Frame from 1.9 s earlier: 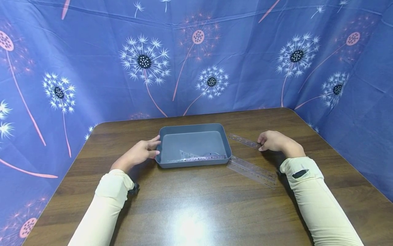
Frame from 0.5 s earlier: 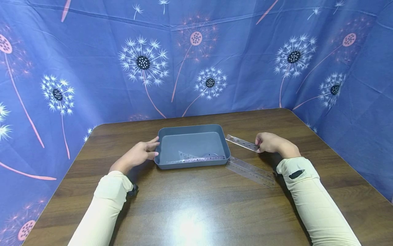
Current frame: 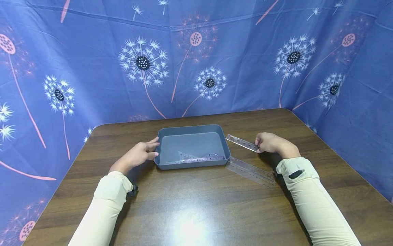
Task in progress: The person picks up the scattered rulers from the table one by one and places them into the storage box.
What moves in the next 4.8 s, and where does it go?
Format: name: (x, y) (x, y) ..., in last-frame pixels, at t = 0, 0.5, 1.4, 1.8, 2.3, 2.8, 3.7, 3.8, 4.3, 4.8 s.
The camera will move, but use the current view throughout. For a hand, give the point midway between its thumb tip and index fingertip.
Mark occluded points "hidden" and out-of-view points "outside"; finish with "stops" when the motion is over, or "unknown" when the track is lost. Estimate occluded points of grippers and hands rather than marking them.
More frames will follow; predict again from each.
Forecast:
clear plastic ruler: (243, 143) (245, 142) (249, 140) (248, 125) (249, 118) (243, 100) (205, 137) (203, 142) (201, 153) (200, 157)
right hand: (262, 150) (263, 150) (266, 147) (265, 137) (261, 123) (261, 112) (226, 139) (224, 144) (220, 153) (220, 158)

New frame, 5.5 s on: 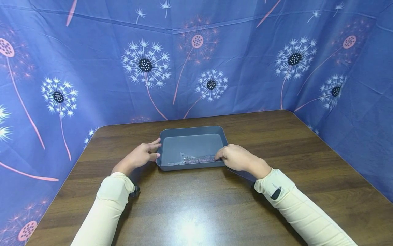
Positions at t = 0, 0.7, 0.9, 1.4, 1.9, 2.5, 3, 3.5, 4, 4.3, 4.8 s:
right hand: (222, 158) (222, 159) (222, 159) (223, 158) (221, 159) (227, 144) (238, 139) (242, 150) (241, 166) stops

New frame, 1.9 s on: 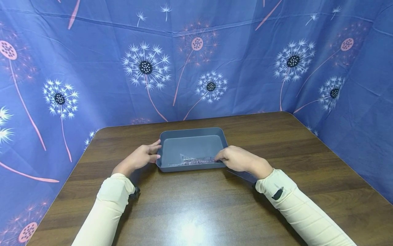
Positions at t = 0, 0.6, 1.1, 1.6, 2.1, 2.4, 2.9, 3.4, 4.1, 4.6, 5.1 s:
right hand: (221, 160) (227, 145) (238, 140) (241, 151) (241, 167) stops

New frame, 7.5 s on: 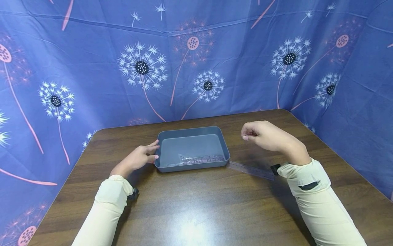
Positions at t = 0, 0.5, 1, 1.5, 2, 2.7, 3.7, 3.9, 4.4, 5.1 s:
clear plastic ruler: (245, 150) (237, 138) (223, 136) (209, 142) (202, 150) (199, 160) (196, 161) stops
right hand: (249, 139) (248, 128) (242, 126) (229, 139) (221, 150) (220, 161) (215, 165) (215, 164) (216, 163) (217, 159)

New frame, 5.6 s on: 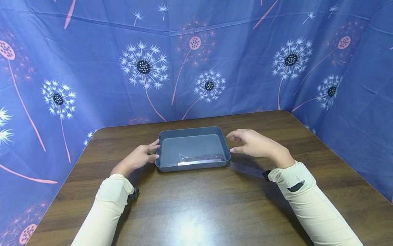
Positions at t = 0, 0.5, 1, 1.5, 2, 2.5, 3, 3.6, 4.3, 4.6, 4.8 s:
right hand: (233, 145) (238, 154) (236, 166) (236, 166) (237, 168) (238, 163) (237, 161) (234, 160) (235, 166) stops

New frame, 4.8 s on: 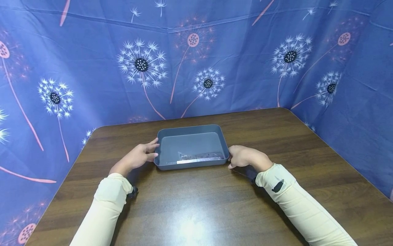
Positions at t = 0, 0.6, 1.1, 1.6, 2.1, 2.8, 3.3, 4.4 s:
right hand: (234, 166) (232, 159) (237, 163) (248, 166) (242, 161) (240, 162) (236, 164) (239, 163)

